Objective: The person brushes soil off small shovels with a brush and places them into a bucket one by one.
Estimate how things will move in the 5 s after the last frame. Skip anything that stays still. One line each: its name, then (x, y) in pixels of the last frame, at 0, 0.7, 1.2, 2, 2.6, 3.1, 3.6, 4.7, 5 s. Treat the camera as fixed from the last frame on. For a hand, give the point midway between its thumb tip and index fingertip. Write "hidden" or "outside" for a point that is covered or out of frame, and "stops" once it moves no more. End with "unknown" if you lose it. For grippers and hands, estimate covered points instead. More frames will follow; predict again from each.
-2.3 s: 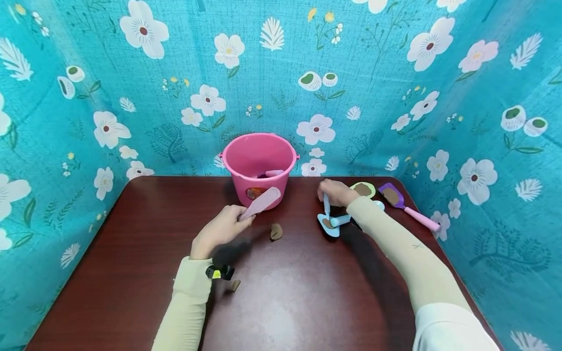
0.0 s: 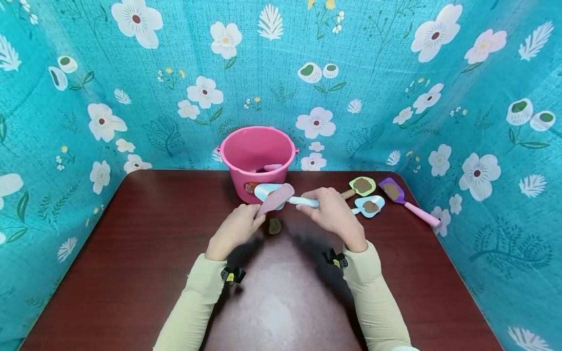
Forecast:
pink brush: (274, 201) (256, 195) (275, 202) (278, 205) (270, 204) (269, 201) (272, 205) (255, 198) (270, 200)
light blue pointed shovel: (292, 200) (299, 200) (298, 198) (303, 197) (302, 197) (304, 197) (303, 200) stops
left hand: (267, 220) (253, 215) (266, 222) (269, 227) (261, 225) (259, 223) (263, 226) (249, 220) (260, 224)
right hand: (304, 209) (309, 207) (310, 206) (313, 205) (312, 205) (314, 204) (314, 208) stops

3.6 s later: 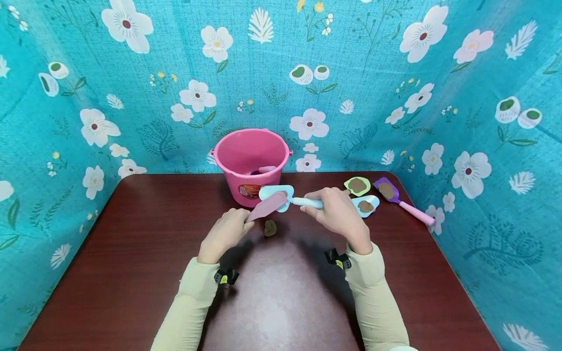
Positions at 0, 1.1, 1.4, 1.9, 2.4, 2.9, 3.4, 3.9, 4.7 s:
pink brush: (266, 207) (249, 200) (263, 202) (259, 202) (244, 198) (270, 208) (252, 201) (272, 205) (250, 198)
left hand: (258, 227) (243, 222) (254, 226) (250, 222) (238, 219) (262, 229) (245, 221) (261, 228) (244, 221)

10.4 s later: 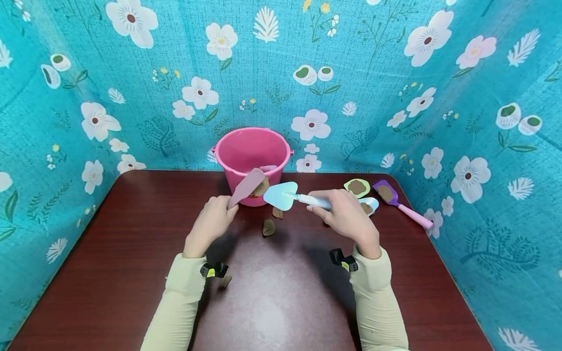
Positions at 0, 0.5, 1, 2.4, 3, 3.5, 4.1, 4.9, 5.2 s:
pink brush: (245, 188) (271, 196) (263, 196) (262, 190) (252, 185) (268, 191) (252, 186) (264, 199) (264, 199)
light blue pointed shovel: (301, 197) (294, 198) (299, 197) (299, 194) (303, 191) (296, 195) (309, 184) (283, 146) (263, 146)
left hand: (241, 212) (263, 221) (256, 220) (255, 215) (246, 210) (259, 215) (246, 210) (253, 220) (253, 221)
right hand: (313, 207) (308, 208) (310, 206) (309, 203) (314, 202) (308, 205) (321, 194) (296, 159) (275, 152)

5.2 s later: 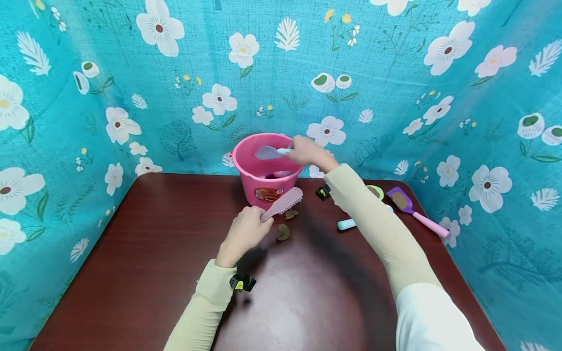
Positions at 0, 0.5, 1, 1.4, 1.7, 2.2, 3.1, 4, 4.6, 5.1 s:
pink brush: (282, 204) (279, 203) (277, 202) (278, 202) (279, 202) (279, 203) (278, 202) (286, 204) (295, 211) (285, 207)
light blue pointed shovel: (282, 151) (278, 165) (285, 170) stops
green shovel with wooden handle: (372, 192) (372, 192) (372, 192) (372, 192) (372, 192) (368, 199) (372, 189) (322, 213) (325, 209) (333, 207)
left hand: (270, 226) (268, 224) (267, 223) (268, 222) (270, 225) (271, 225) (267, 223) (276, 225) (283, 232) (272, 226)
right hand: (293, 157) (283, 168) (281, 157) (323, 129) (358, 176) (361, 202) (369, 197) (324, 220) stops

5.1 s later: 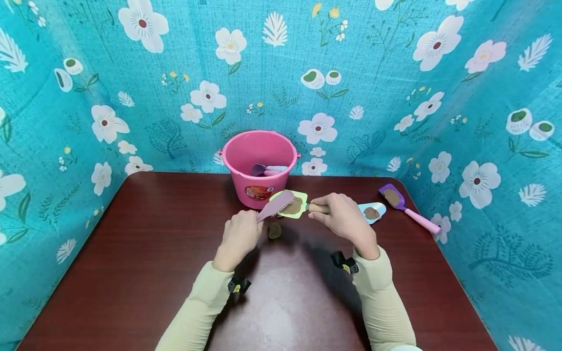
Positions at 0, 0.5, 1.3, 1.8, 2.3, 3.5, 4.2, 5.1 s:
pink brush: (275, 206) (265, 200) (290, 211) (279, 207) (283, 204) (267, 199) (287, 209) (276, 202)
left hand: (262, 224) (256, 219) (280, 232) (267, 225) (271, 226) (256, 220) (274, 230) (265, 223)

